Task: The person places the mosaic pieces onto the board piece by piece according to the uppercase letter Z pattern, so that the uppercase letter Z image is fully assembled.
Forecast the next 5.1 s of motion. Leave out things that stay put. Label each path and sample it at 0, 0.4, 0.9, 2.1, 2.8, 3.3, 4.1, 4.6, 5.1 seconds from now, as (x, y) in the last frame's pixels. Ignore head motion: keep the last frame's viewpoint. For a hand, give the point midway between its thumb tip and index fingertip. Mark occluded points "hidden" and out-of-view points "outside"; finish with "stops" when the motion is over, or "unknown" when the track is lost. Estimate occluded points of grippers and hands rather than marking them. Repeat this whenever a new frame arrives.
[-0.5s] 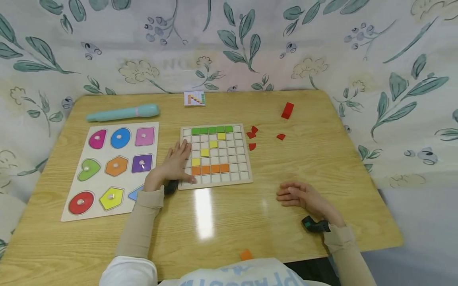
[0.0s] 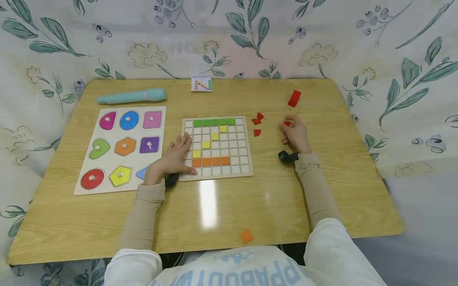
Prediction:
orange square tile: (246, 236) (246, 236) (248, 217) (265, 131) (252, 133) (240, 152) stops
red quarter-circle tile: (287, 123) (287, 125) (287, 125) (287, 125) (287, 125) (287, 125) (288, 126) (290, 128) (263, 114)
left hand: (189, 154) (188, 154) (187, 155) (195, 146) (195, 146) unknown
right hand: (278, 121) (244, 191) (243, 213) (261, 127) (250, 129) (235, 148) (288, 121) (283, 126) (257, 113)

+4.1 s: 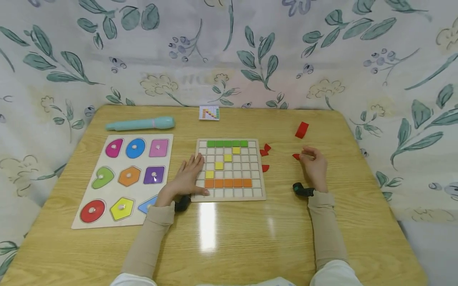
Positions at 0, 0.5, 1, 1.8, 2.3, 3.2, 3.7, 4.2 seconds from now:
red quarter-circle tile: (296, 156) (298, 158) (271, 144) (245, 146) (243, 150) stops
right hand: (296, 151) (291, 155) (265, 142) (236, 147) (263, 142) (258, 149) (256, 153) (257, 153)

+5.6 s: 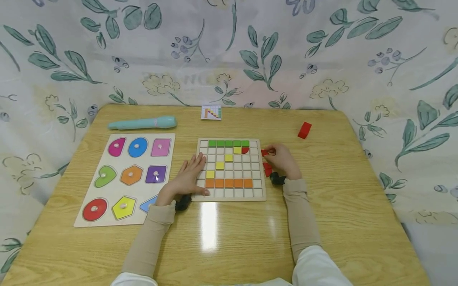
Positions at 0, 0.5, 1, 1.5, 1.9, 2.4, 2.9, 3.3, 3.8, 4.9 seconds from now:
red quarter-circle tile: (266, 153) (264, 148) (245, 151) (236, 157) stops
red quarter-circle tile: (266, 166) (266, 166) (266, 166) (266, 166) (266, 166) (266, 166) (265, 163) (265, 161) (255, 151) (229, 166)
right hand: (261, 153) (256, 149) (242, 150) (230, 155) (232, 153) (265, 160) (261, 167) (259, 161) (249, 152) (224, 162)

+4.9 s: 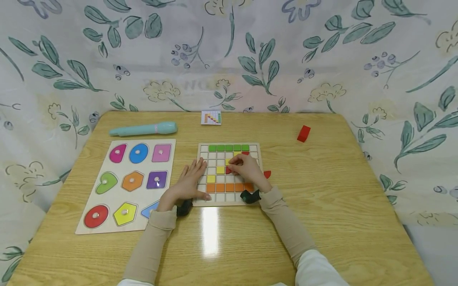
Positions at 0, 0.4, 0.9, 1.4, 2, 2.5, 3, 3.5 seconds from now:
red quarter-circle tile: (267, 174) (267, 174) (267, 174) (268, 171) (256, 155) (225, 172) (220, 178) (219, 179)
right hand: (224, 166) (226, 163) (264, 161) (262, 172) (251, 154) (221, 168) (216, 174) (215, 177)

